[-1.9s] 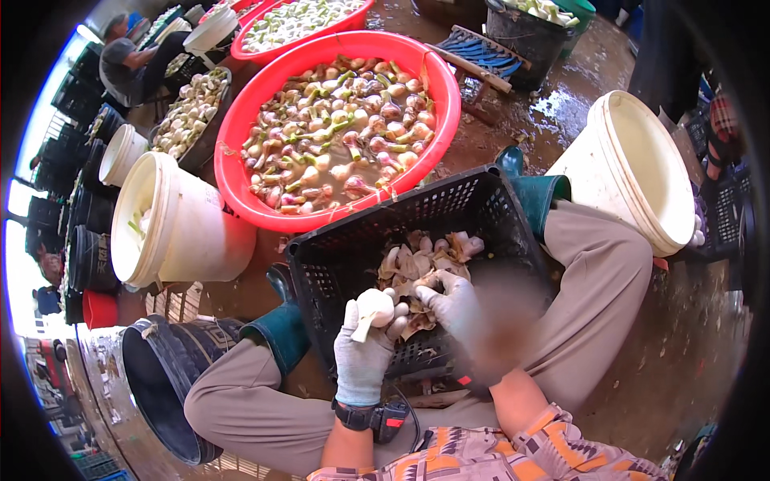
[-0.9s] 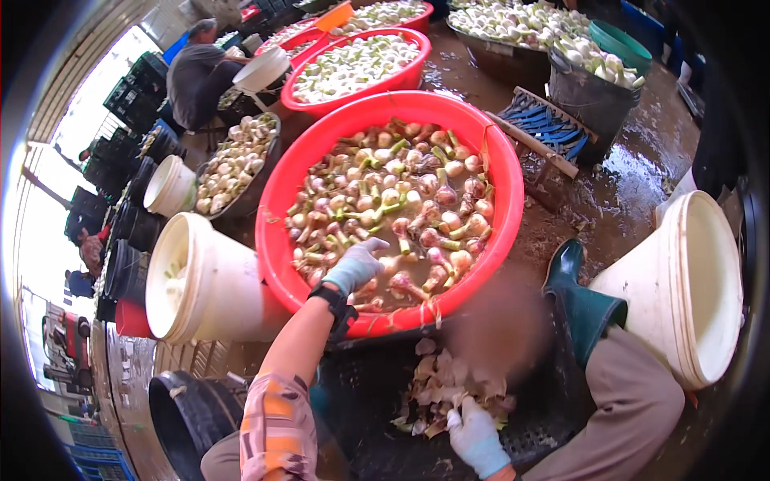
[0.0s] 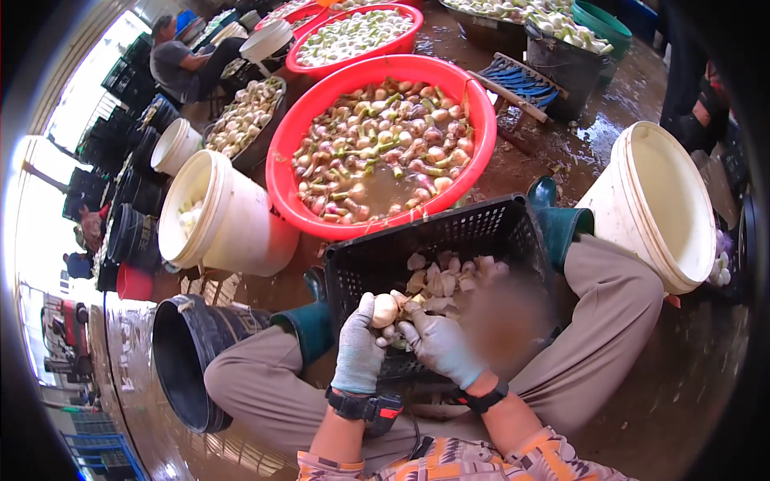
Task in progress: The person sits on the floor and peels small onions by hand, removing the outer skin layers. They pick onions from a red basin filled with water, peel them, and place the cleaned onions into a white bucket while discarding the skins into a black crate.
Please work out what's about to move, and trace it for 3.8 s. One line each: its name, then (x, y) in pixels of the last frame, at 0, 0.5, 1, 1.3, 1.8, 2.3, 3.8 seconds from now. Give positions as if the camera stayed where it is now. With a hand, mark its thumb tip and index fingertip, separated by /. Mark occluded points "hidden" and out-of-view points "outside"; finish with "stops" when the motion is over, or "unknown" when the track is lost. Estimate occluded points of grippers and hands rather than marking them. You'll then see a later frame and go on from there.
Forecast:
small onion bulb with stem: (383, 310) (380, 327) (418, 316) (421, 307) (406, 315) (404, 307) hidden
left hand: (363, 295)/(387, 301) (366, 311)/(385, 319) (409, 303)/(417, 304) (412, 302)/(416, 288) (395, 316)/(399, 296) (408, 320)/(398, 293) (426, 203)/(413, 209)
right hand: (402, 326)/(401, 296) (407, 330)/(399, 325) (429, 323)/(426, 316) (437, 303)/(432, 299) (457, 297)/(462, 290) (425, 302)/(425, 304) (444, 300)/(446, 285)

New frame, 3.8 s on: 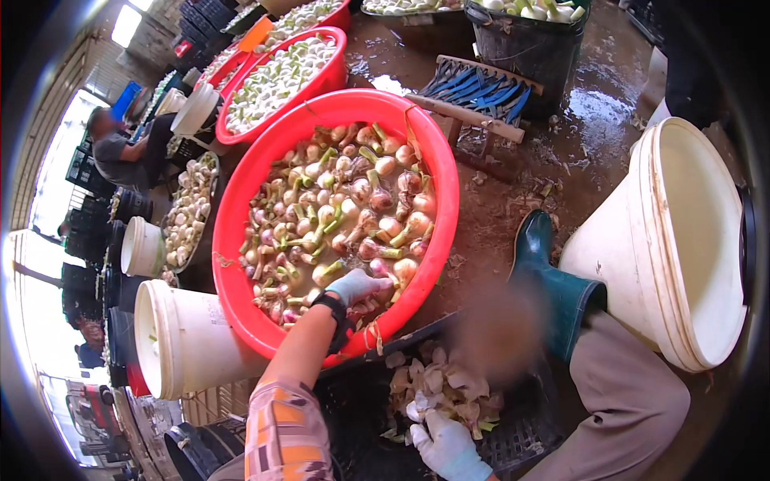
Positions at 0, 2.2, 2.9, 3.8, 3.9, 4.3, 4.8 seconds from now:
small onion bulb with stem: (380, 283) (383, 457) (399, 445) (381, 453) (378, 451) (382, 449) (376, 444)
left hand: (388, 287)/(377, 294) (359, 456)/(384, 448) (394, 454)/(394, 429) (382, 473)/(376, 438) (379, 470)/(371, 436) (381, 468)/(375, 435) (372, 454)/(379, 437)
right hand: (418, 426)/(420, 405) (398, 434)/(396, 424) (413, 429)/(408, 427) (400, 447)/(401, 440) (400, 448)/(399, 435) (405, 439)/(403, 431) (405, 444)/(401, 449)

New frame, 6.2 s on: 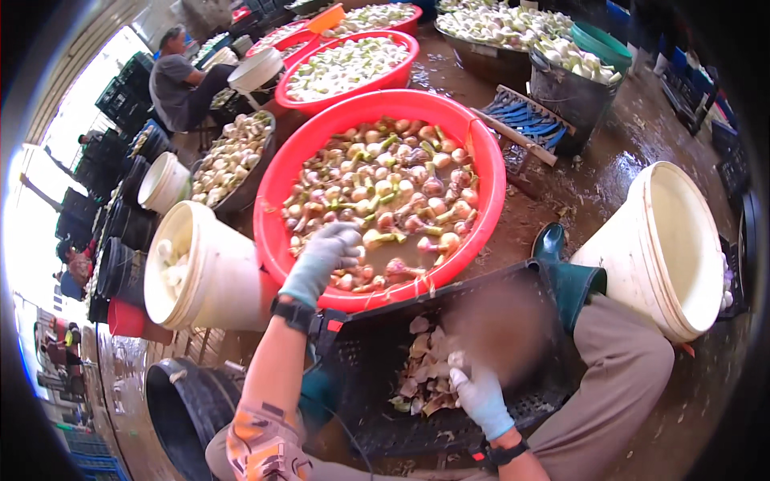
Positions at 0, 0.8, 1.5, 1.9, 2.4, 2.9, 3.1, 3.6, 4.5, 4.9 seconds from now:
small onion bulb with stem: hidden (384, 306) hidden hidden hidden (405, 403) (390, 410) (405, 403) (410, 408) (413, 404)
left hand: (352, 233)/(358, 227) (373, 298)/(379, 327) (390, 361)/(396, 392) (393, 368)/(386, 402) (404, 386)/(418, 390) (381, 390)/(411, 382) (356, 397)/(394, 386) (413, 408)/(406, 380) (400, 423)/(403, 390) (406, 410)/(404, 385)
right hand: (455, 373)/(457, 364) (422, 380)/(430, 332) (387, 396)/(386, 380) (423, 415)/(421, 404) (415, 404)/(420, 390) (428, 399)/(422, 397) (460, 374)/(470, 365) (423, 410)/(428, 403) (426, 407)/(424, 404) (428, 399)/(424, 399)

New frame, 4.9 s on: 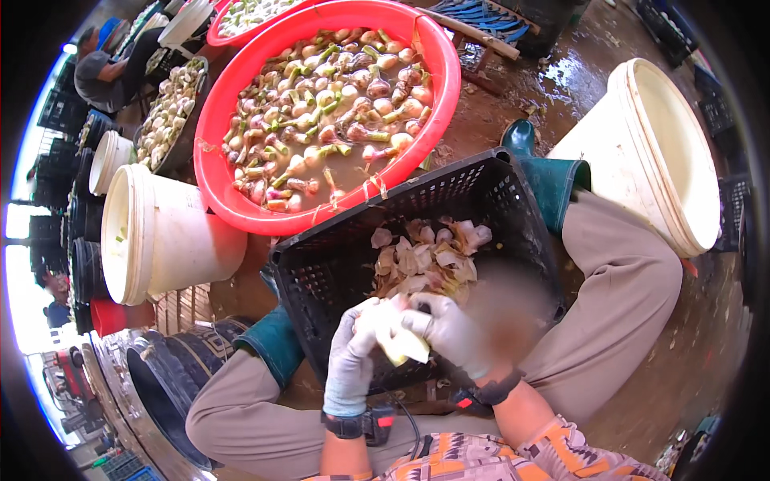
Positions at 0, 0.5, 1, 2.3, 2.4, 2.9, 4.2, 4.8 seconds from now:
small onion bulb with stem: (385, 325) (385, 327) (367, 317) (370, 324) (376, 327) (375, 315) (389, 318) (393, 335)
left hand: (376, 333)/(373, 303) (381, 353)/(383, 307) (350, 325)/(367, 298) (382, 335)/(367, 308) (387, 341)/(372, 310) (370, 328)/(360, 301) (391, 333)/(381, 309) (368, 328)/(390, 312)
right hand: (401, 318)/(397, 318) (433, 266)/(434, 271) (397, 326)/(402, 311) (397, 320)/(398, 310) (402, 318)/(404, 310) (394, 325)/(402, 317) (417, 319)/(418, 311) (397, 325)/(393, 319)

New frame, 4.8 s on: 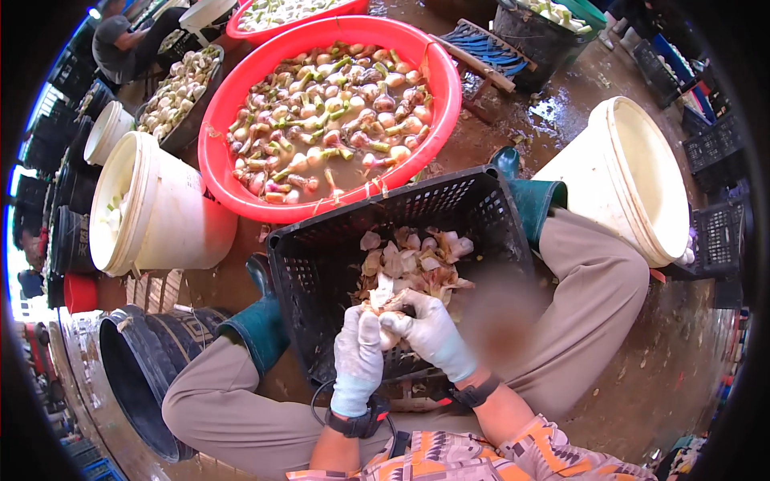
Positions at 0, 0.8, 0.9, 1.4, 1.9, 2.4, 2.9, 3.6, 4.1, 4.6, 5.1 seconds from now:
small onion bulb with stem: (384, 325) (377, 320) (378, 322) (371, 319) (90, 205) hidden hidden hidden hidden hidden hidden
small onion bulb with stem: hidden hidden hidden hidden hidden (323, 164) (359, 168) (427, 259) (393, 254) (354, 310) (355, 320)
left hand: (363, 313)/(380, 305) (400, 334)/(364, 294) (397, 337)/(363, 296) (396, 325)/(356, 292) (148, 192)/(157, 176) (344, 160)/(328, 146) (324, 177)/(323, 166) (437, 262)/(423, 252) (382, 249)/(396, 245) (336, 305)/(361, 295) (358, 317)/(355, 299)
right hand: (389, 315)/(384, 311) (389, 312)/(390, 305) (384, 315)/(388, 309) (404, 292)/(404, 292) (400, 281)/(401, 287) (406, 291)/(401, 286) (413, 276)/(408, 252) (515, 248)/(507, 237) (417, 289)/(420, 259) (387, 320)/(374, 304) (378, 335)/(381, 317)

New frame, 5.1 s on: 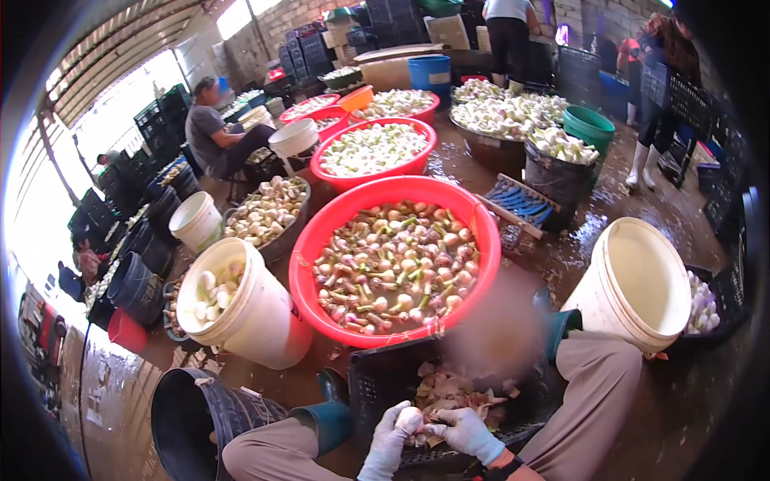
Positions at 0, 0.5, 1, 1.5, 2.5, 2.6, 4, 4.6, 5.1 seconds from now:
small onion bulb with stem: (409, 420) (424, 413) (408, 410) (425, 416) (413, 415) (413, 415) (431, 399) (402, 403) (224, 275)
left hand: (413, 415)/(410, 405) (426, 419)/(422, 402) (393, 410)/(401, 393) (411, 413)/(421, 402) (416, 418)/(409, 403) (414, 418)/(410, 402) (430, 416)/(425, 404) (390, 416)/(410, 413) (288, 279)/(301, 275)
right hand: (425, 431)/(429, 420) (442, 408)/(433, 405) (454, 405)/(461, 389) (451, 400)/(454, 398) (432, 415)/(435, 405) (430, 416)/(433, 406) (449, 400)/(452, 399) (478, 391)/(486, 380) (448, 401)/(452, 401)

